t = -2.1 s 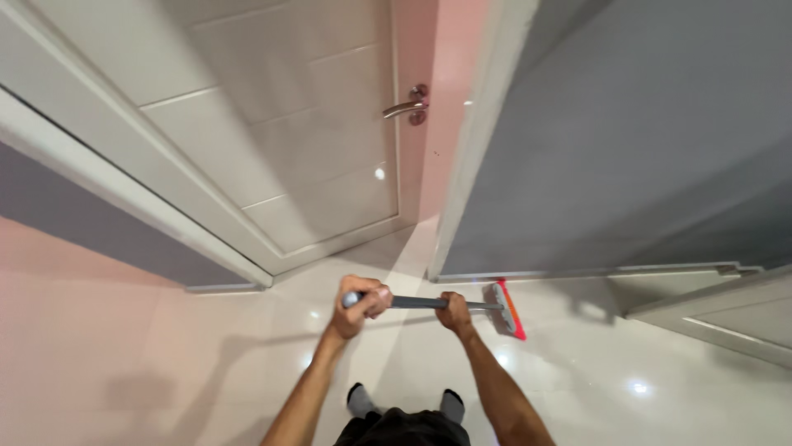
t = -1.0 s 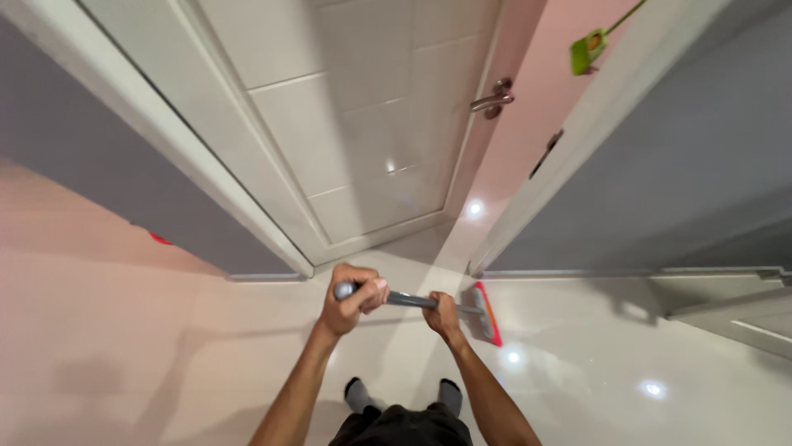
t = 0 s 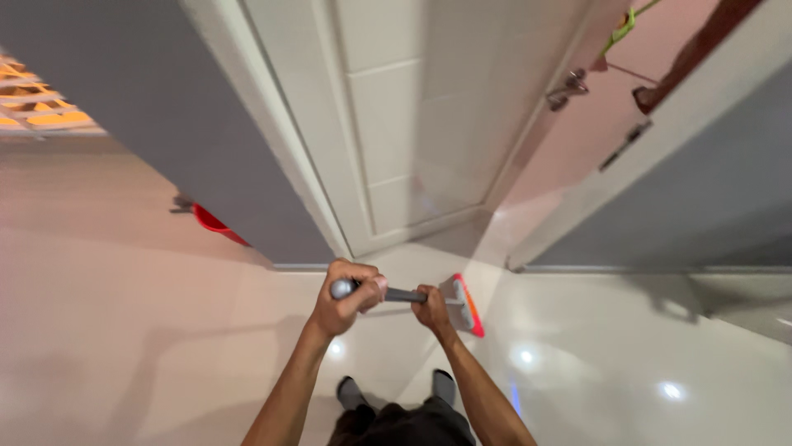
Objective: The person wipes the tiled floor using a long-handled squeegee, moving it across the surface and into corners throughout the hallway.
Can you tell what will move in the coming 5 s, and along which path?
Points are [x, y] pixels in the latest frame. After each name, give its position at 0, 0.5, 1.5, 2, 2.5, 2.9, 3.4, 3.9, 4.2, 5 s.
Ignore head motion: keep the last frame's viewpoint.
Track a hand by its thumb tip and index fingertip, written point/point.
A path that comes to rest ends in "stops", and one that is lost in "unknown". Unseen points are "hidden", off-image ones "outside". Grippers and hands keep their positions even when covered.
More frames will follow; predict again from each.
long-handled squeegee with gray pole and red head: [413, 296] [362, 303] [237, 294] [170, 292] [123, 288] [71, 283] [36, 282] outside outside outside
left hand: [376, 284]/[360, 306] [272, 300]/[249, 325] [89, 292]/[68, 313] [16, 279]/outside outside outside outside outside outside outside
right hand: [417, 291]/[421, 297] [384, 297]/[387, 301] [289, 285]/[295, 296] [228, 288]/[235, 298] [201, 284]/[207, 294] [151, 284]/[157, 293] [135, 281]/[140, 290] [61, 282]/[66, 288] outside outside

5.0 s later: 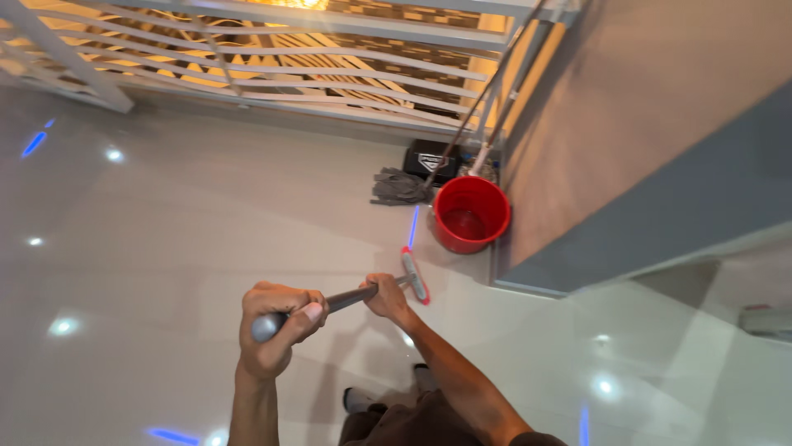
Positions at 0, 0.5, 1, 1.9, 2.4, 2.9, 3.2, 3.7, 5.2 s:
long-handled squeegee with gray pole and red head: [359, 295] [312, 283] [208, 260] [106, 242] [66, 252] [8, 243] outside outside outside
left hand: [312, 306]/[285, 336] [229, 286]/[211, 314] [60, 265]/[61, 301] outside outside outside outside outside outside
right hand: [365, 288]/[375, 293] [330, 277]/[341, 282] [252, 257]/[265, 263] [174, 246]/[182, 248] [136, 259]/[142, 260] [99, 250]/[103, 246] [47, 270]/[47, 269] [5, 226]/[16, 228] [6, 147]/[9, 151]

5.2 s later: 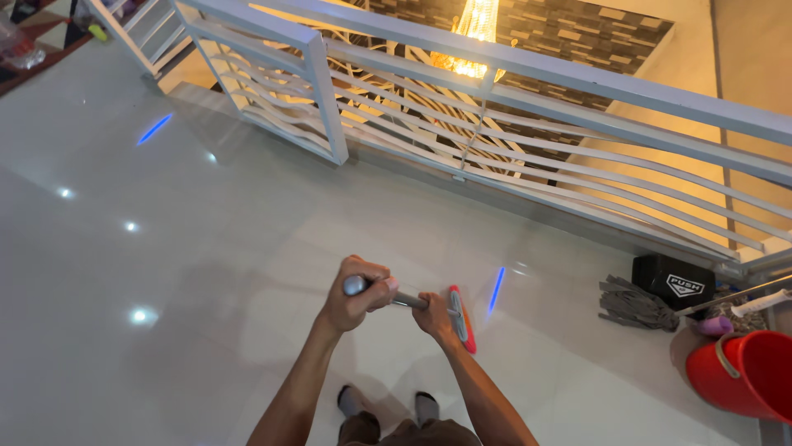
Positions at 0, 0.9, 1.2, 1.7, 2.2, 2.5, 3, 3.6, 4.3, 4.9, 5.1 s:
long-handled squeegee with gray pole and red head: [413, 301] [327, 222] [302, 193] [291, 179] [220, 128] [232, 139] [189, 90] [147, 89] [96, 66] [16, 32] [39, 45]
left hand: [388, 283]/[356, 300] [270, 169]/[242, 180] [219, 131]/[193, 142] [226, 120]/[205, 132] [119, 47]/[101, 63] [147, 78]/[134, 93] [107, 16]/[99, 28] [62, 24]/[48, 36] outside outside outside
right hand: [419, 303]/[421, 307] [352, 241]/[354, 247] [338, 222]/[340, 226] [323, 206]/[325, 209] [274, 169]/[274, 172] [274, 170]/[278, 173] [239, 134]/[241, 138] [198, 124]/[201, 126] [156, 105]/[159, 106] [88, 76]/[91, 78] [102, 81]/[107, 82]

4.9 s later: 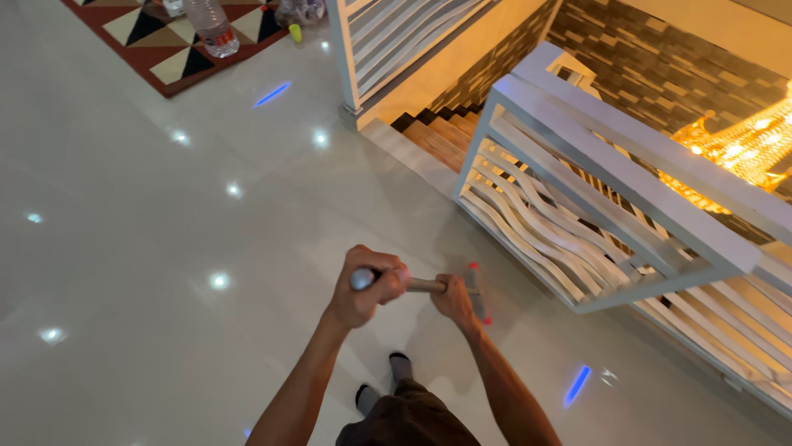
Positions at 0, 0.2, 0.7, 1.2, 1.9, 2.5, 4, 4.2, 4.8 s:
long-handled squeegee with gray pole and red head: [428, 286] [422, 272] [338, 268] [312, 273] [149, 306] [91, 325] outside outside outside
left hand: [400, 275]/[375, 297] [367, 259]/[352, 284] [312, 246]/[292, 275] [227, 282]/[221, 311] outside outside outside outside outside
right hand: [434, 287]/[437, 290] [429, 273]/[434, 275] [350, 265]/[354, 263] [338, 267]/[343, 268] [221, 298]/[227, 298] [161, 312]/[164, 310] outside outside outside

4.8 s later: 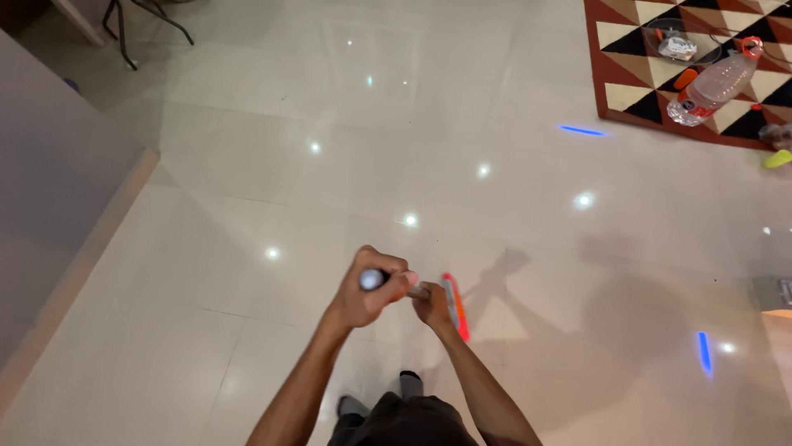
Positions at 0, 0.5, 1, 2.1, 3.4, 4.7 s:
long-handled squeegee with gray pole and red head: [417, 291] [361, 265] [303, 241] [199, 202] outside outside
left hand: [405, 274]/[373, 292] [276, 228]/[255, 251] [222, 190]/[199, 211] [81, 141]/[58, 161] outside outside
right hand: [419, 293]/[419, 297] [387, 273]/[388, 273] [336, 256]/[338, 260] [251, 225]/[252, 226] [89, 214]/[87, 216] [62, 195]/[63, 199]

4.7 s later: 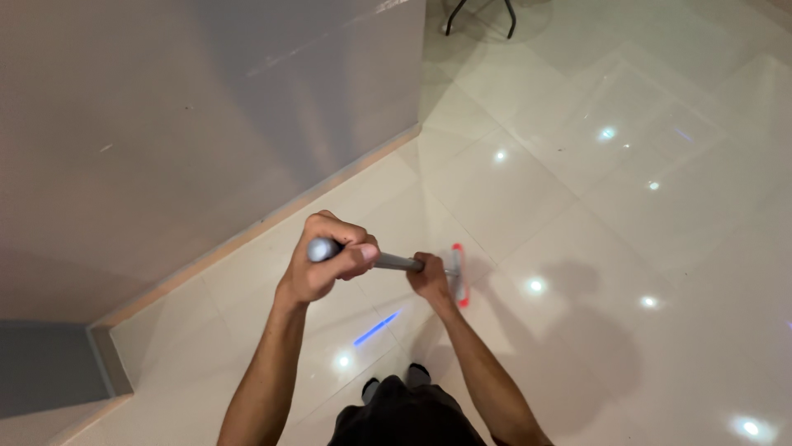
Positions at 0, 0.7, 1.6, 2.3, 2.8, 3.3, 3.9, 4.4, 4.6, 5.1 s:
long-handled squeegee with gray pole and red head: [405, 264] [333, 266] [267, 223] [239, 189] [146, 201] [147, 217] outside [20, 303] outside outside
left hand: [366, 250]/[329, 268] [266, 242]/[244, 267] [169, 183]/[155, 215] [129, 180]/[130, 211] [20, 158]/[11, 190] [4, 211]/outside outside outside outside outside
right hand: [417, 268]/[414, 271] [356, 271]/[356, 274] [303, 236]/[307, 238] [279, 196]/[285, 198] [198, 223]/[208, 224] [206, 223]/[212, 224] [96, 281]/[114, 275] [109, 292]/[123, 290] [59, 327]/[74, 323] outside/[7, 352]

